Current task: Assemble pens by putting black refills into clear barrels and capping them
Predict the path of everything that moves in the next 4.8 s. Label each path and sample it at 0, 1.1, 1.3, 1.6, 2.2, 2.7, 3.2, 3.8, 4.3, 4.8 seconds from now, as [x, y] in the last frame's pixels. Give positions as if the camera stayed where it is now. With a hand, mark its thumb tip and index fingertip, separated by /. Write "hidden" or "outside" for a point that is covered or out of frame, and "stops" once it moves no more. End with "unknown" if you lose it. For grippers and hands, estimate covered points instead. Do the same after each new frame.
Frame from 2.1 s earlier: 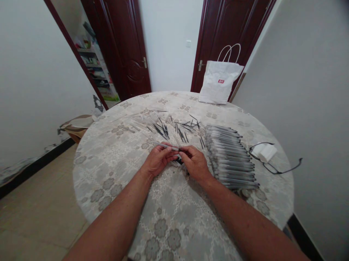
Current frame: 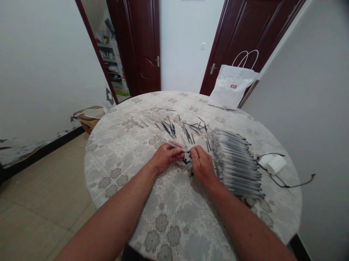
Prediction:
clear pen barrel: [176, 146] [174, 146] [174, 146] [175, 145] [190, 141] [182, 141] [176, 144] stops
left hand: [181, 149]/[180, 148] [182, 150]/[180, 149] [181, 149]/[180, 149] [183, 150]/[181, 153] [183, 169]/[187, 165] [168, 139]/[168, 136] [163, 136]/[163, 134] [165, 137]/[165, 135] [166, 137]/[167, 136] [171, 138]/[171, 136]
right hand: [192, 151]/[190, 155] [190, 152]/[189, 159] [189, 153]/[188, 156] [187, 155]/[185, 152] [199, 149]/[196, 145] [194, 153]/[191, 149] [191, 155]/[188, 153] [186, 157]/[182, 153] [185, 154]/[184, 156] [182, 156]/[179, 155]

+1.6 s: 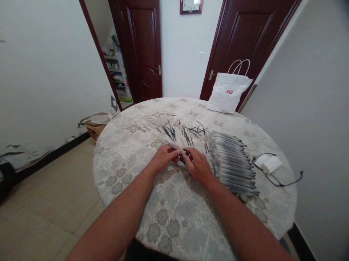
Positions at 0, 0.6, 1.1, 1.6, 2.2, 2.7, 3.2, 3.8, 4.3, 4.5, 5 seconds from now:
clear pen barrel: [174, 146] [188, 142] [181, 142] [175, 145] [174, 147] [175, 147] [175, 147] [229, 141] [223, 142] hidden hidden
left hand: [181, 150]/[180, 153] [182, 168]/[186, 165] [168, 141]/[168, 139] [164, 138]/[164, 136] [165, 139]/[166, 138] [166, 139]/[167, 138] [171, 140]/[171, 138] [169, 145]/[169, 144] [172, 152]/[174, 151] stops
right hand: [185, 155]/[183, 152] [196, 150]/[194, 146] [192, 153]/[189, 150] [189, 155]/[186, 154] [184, 157]/[181, 154] [184, 154]/[182, 156] [181, 156]/[179, 155] [235, 145]/[233, 145] [232, 145]/[229, 145] [212, 148]/[210, 148] [186, 149]/[185, 150]

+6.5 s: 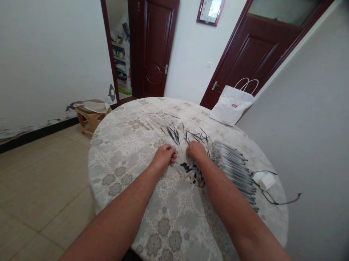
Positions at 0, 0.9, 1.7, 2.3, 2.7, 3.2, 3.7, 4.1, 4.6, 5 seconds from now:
clear pen barrel: [172, 149] [173, 150] [175, 148] [175, 146] [183, 151] [180, 147] [177, 145] [177, 146] [178, 148] [181, 149]
black pen refill: [188, 143] [189, 156] [188, 156] [186, 153] [187, 152] hidden hidden hidden hidden hidden
black pen refill: [187, 138] [189, 155] [191, 154] [190, 155] [191, 149] [194, 157] [188, 153] [188, 153] [188, 153] hidden
left hand: [177, 148]/[175, 152] [179, 151]/[178, 153] [176, 144]/[173, 146] [178, 143]/[175, 146] [191, 157]/[188, 156] [178, 146]/[178, 147] [175, 144]/[175, 146] [177, 144]/[175, 147] [181, 147]/[178, 149] [185, 149]/[181, 149]
right hand: [190, 148]/[192, 147] [198, 161]/[198, 166] [197, 163]/[192, 159] [198, 163]/[193, 159] [193, 169]/[190, 151] [203, 161]/[198, 157] [184, 165]/[182, 164] [186, 164]/[185, 164] [194, 160]/[191, 161] [194, 159]/[191, 154]

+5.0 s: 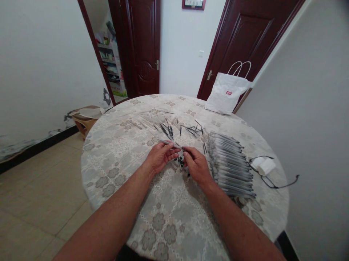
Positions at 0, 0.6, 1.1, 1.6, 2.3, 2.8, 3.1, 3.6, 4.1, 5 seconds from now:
clear pen barrel: [171, 144] [172, 146] [173, 146] [172, 147] [173, 146] [173, 147] [173, 146] [173, 147] [174, 148] [183, 145]
left hand: [174, 144]/[172, 144] [177, 147]/[175, 145] [178, 148]/[176, 147] [179, 148]/[177, 149] [180, 149]/[177, 149] [180, 149]/[178, 149] [179, 148]/[176, 148] [180, 149]/[178, 150] [180, 149]/[178, 151] [174, 168]/[176, 167]
right hand: [185, 153]/[183, 149] [184, 153]/[185, 152] [186, 152]/[184, 154] [187, 154]/[186, 155] [188, 154]/[186, 160] [188, 153]/[187, 159] [187, 154]/[186, 155] [188, 155]/[187, 163] [187, 155]/[187, 163] [192, 152]/[188, 150]

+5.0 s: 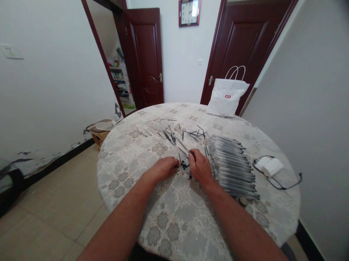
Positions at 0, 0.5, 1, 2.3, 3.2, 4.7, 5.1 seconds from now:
clear pen barrel: [183, 149] [173, 150] [172, 152] [181, 154] [226, 148] hidden hidden
small pen cap: hidden [160, 144] [163, 144] [177, 152] hidden hidden hidden
left hand: [177, 171]/[179, 170] [160, 144]/[160, 144] [161, 143]/[162, 143] [178, 152]/[179, 151] [164, 150]/[165, 148] [142, 125]/[137, 123] [146, 123]/[144, 125]
right hand: [191, 155]/[189, 153] [185, 161]/[182, 159] [183, 163]/[181, 161] [187, 161]/[187, 161] [232, 150]/[228, 147] [170, 116]/[171, 114] [165, 119]/[166, 118]

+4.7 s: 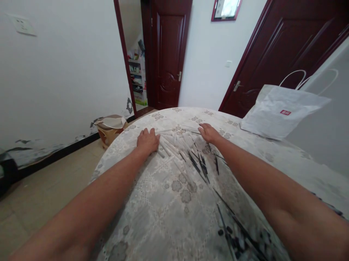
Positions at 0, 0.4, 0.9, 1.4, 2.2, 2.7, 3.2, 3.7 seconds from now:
pile of clear barrels and black refills: [182, 151] [183, 150] [187, 169] [206, 208] [229, 242] [225, 228] [206, 226] [207, 223]
left hand: [159, 135]/[153, 130] [165, 133]/[160, 133] [180, 150]/[177, 145] [198, 184]/[194, 175] outside/[213, 206] outside/[210, 215] [192, 195]/[180, 169] [190, 182]/[193, 173]
right hand: [200, 128]/[199, 125] [189, 130]/[189, 127] [185, 149]/[180, 144] [205, 181]/[196, 171] [230, 197]/[221, 184] [215, 149]/[216, 149] unknown

